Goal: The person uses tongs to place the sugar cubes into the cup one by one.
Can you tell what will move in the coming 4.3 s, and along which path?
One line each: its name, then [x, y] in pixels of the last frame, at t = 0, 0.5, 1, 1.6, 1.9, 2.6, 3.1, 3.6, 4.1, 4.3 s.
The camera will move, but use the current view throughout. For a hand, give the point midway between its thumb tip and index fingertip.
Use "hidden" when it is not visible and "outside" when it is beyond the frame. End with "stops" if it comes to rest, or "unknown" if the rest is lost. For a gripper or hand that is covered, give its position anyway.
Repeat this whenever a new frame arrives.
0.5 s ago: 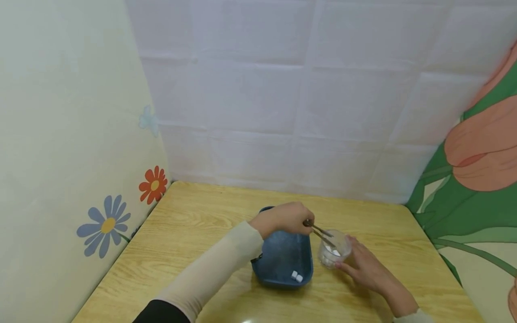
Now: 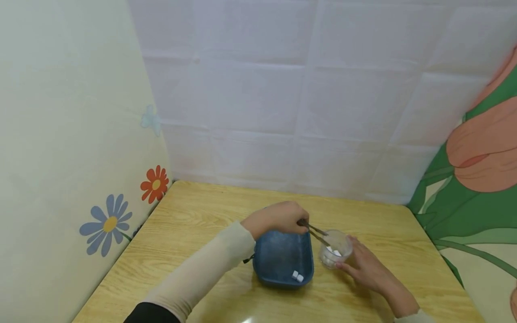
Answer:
metal tongs: [316, 231] [302, 235] [289, 239] [285, 249] [282, 255] [282, 260] [283, 262] [283, 262] [286, 253] [287, 248]
white sugar cube: [296, 274] [296, 274] [296, 274] [296, 274] [296, 274] [296, 274] [295, 273] [295, 272] [298, 262] [299, 257]
left hand: [310, 233] [297, 236] [283, 241] [279, 251] [277, 256] [276, 260] [276, 263] [277, 262] [279, 252] [280, 248]

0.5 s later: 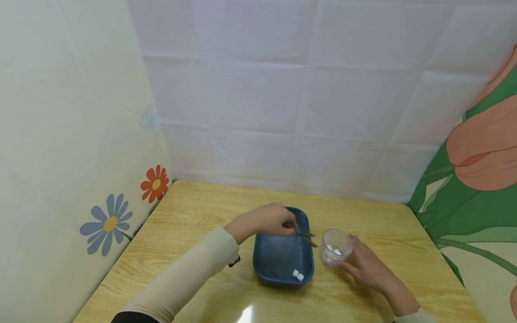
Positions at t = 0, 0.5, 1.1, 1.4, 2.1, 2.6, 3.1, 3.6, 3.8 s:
metal tongs: [303, 234] [289, 238] [286, 248] [283, 254] [283, 259] [284, 261] [284, 261] [286, 252] [287, 247]
white sugar cube: [296, 273] [296, 273] [296, 273] [296, 273] [296, 273] [296, 272] [296, 271] [299, 261] [300, 256]
left hand: [297, 235] [284, 240] [280, 250] [278, 255] [277, 259] [277, 262] [278, 261] [280, 251] [281, 247]

